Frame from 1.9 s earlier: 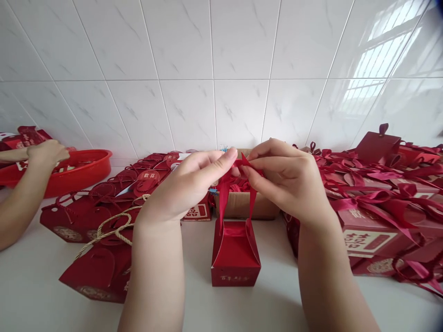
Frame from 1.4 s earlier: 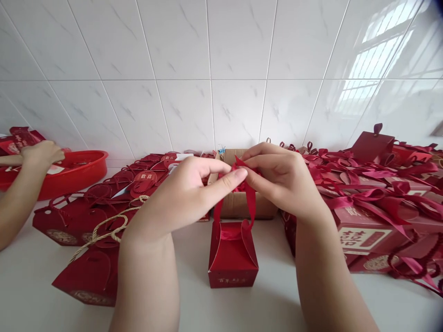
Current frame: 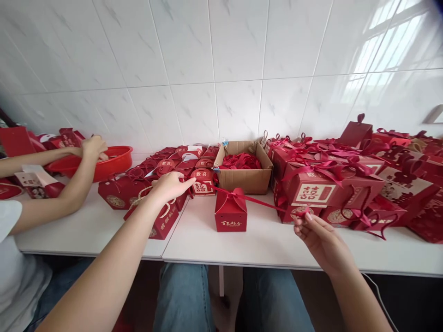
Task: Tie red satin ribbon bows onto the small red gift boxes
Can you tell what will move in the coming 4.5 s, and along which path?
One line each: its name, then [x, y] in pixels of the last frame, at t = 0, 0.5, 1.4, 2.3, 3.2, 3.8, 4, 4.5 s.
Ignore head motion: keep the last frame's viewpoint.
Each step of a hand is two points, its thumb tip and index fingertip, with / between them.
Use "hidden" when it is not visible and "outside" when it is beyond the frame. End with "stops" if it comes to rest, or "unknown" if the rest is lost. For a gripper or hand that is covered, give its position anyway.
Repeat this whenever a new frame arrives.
left hand: [199, 179]/[188, 183] [200, 180]/[192, 189] [226, 199]/[221, 190] [223, 197]/[226, 198] [228, 200]/[227, 201] [226, 199]/[222, 207] stops
right hand: [307, 216]/[303, 218] [319, 236]/[312, 234] [236, 195]/[244, 208] [243, 202]/[250, 213] [245, 200]/[249, 210] stops

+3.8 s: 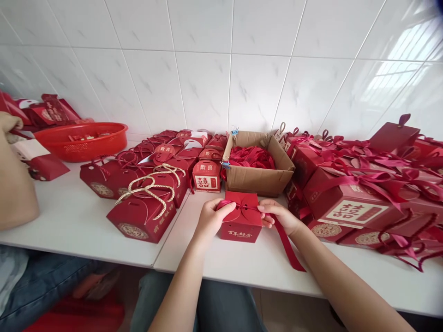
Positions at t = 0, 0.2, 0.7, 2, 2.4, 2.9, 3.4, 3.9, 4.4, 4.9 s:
small red gift box with gold lettering: [240, 219] [240, 219] [240, 219] [239, 222] [238, 223] [228, 220] [232, 223] [235, 225] [234, 226] [231, 225]
red satin ribbon: [244, 207] [243, 207] [243, 209] [239, 208] [244, 197] [237, 195] [237, 196] [238, 190] [237, 195] [237, 203]
left hand: [236, 203]/[230, 211] [236, 203]/[229, 213] [236, 203]/[230, 212] [224, 196]/[216, 212] [230, 183]/[221, 199] [220, 185]/[211, 199] [216, 192]/[209, 204] [235, 195]/[233, 199] [233, 190]/[236, 192] [215, 196]/[213, 192]
right hand: [258, 207]/[264, 216] [258, 208]/[264, 217] [258, 209]/[264, 217] [262, 203]/[261, 215] [254, 194]/[247, 201] [243, 191]/[234, 195] [247, 191]/[239, 193] [240, 188]/[235, 191] [236, 200]/[236, 196] [237, 203]/[233, 209]

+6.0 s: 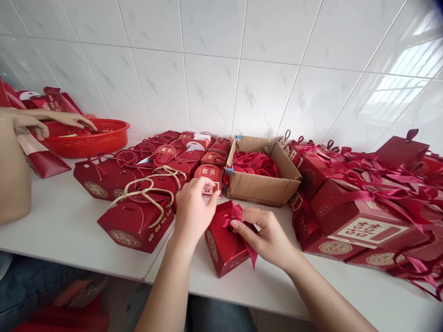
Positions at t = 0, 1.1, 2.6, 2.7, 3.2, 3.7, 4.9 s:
red satin ribbon: [235, 216] [237, 213] [234, 212] [234, 212] [237, 223] [238, 225] [236, 236]
left hand: [217, 191]/[216, 187] [233, 215]/[230, 216] [232, 208]/[226, 202] [235, 213]/[228, 211] [232, 218]/[235, 221] [232, 222]/[234, 226] [231, 224]/[230, 230]
right hand: [233, 223]/[235, 238] [239, 215]/[241, 213] [239, 215]/[233, 225] [238, 215]/[232, 225] [244, 230]/[237, 229] [241, 206]/[239, 205] [256, 225]/[230, 243]

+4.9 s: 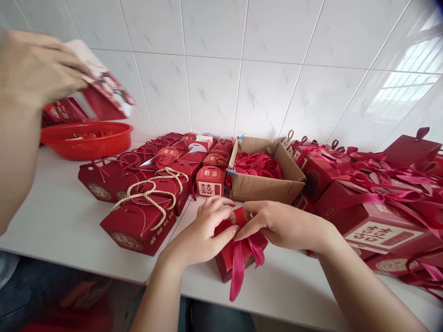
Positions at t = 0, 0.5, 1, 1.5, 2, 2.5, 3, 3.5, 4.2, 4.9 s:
small red gift box with gold lettering: [239, 249] [240, 249] [241, 251] [244, 252] [242, 251] [240, 251] [241, 251] [242, 253] [244, 255] [245, 257]
red satin ribbon: [239, 240] [242, 241] [245, 231] [246, 231] [244, 234] [242, 235] [243, 233] [244, 237] stops
left hand: [234, 228]/[232, 233] [231, 219]/[225, 228] [239, 221]/[231, 227] [247, 219]/[233, 227] [249, 227]/[237, 230] [250, 237]/[236, 224] [250, 223]/[238, 227] [251, 235]/[237, 230] [252, 234]/[229, 236] [247, 220]/[232, 230]
right hand: [259, 228]/[232, 247] [260, 232]/[232, 245] [258, 225]/[249, 223] [254, 220]/[253, 222] [258, 221]/[257, 223] [255, 217]/[254, 224] [259, 222]/[249, 226] [266, 221]/[259, 222] [265, 224]/[258, 226] [274, 253]/[250, 205]

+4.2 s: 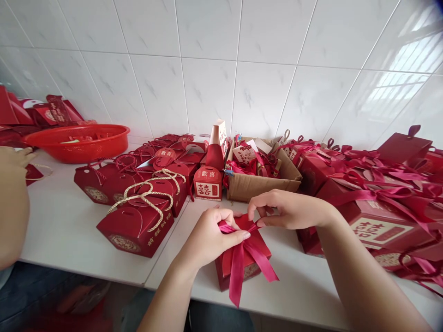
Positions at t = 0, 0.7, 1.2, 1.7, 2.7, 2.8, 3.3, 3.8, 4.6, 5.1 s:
small red gift box with gold lettering: [240, 255] [241, 256] [270, 270] [353, 259] outside outside outside hidden hidden hidden
red satin ribbon: [242, 237] [239, 237] [273, 256] [363, 239] outside outside outside hidden hidden hidden
left hand: [248, 233]/[226, 236] [243, 219]/[228, 229] [224, 197]/[218, 194] [238, 206]/[222, 198] [238, 204]/[225, 199] [236, 204]/[223, 198] [234, 204]/[223, 199] [163, 201]/[142, 191] [167, 199]/[152, 188] [227, 139]/[217, 138]
right hand: [262, 223]/[254, 225] [269, 251]/[246, 204] [286, 323]/[286, 227] unknown

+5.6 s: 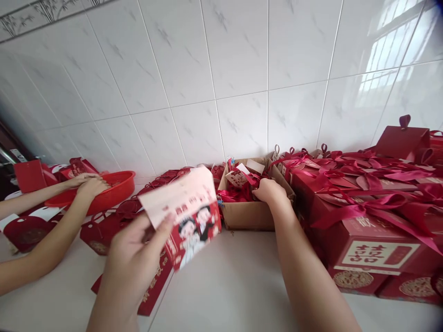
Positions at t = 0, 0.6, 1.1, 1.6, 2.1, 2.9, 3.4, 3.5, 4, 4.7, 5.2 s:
gift box with cartoon wedding couple: [187, 219] [206, 259] [202, 259] [152, 288] stops
red strap handle with gold stud: hidden [254, 185] [229, 192] [192, 294] [178, 295] [177, 262] [180, 263] [183, 265] [196, 266] [184, 261] [199, 243]
left hand: [172, 215]/[167, 204] [199, 247]/[196, 237] [194, 243]/[188, 216] [170, 266]/[160, 245] [157, 269]/[151, 263] [155, 254]/[153, 251] [159, 257]/[157, 253] [159, 260]/[157, 258] [163, 260]/[166, 261] [166, 250]/[169, 244] [171, 240]/[165, 230]
right hand: [255, 192]/[258, 188] [253, 179]/[254, 178] [225, 182]/[220, 176] [189, 257]/[187, 254] [162, 259]/[155, 253] [159, 246]/[159, 241] [162, 247]/[162, 243] [161, 250]/[162, 245] [170, 254]/[165, 247] [172, 248]/[169, 239] [189, 227]/[192, 226]

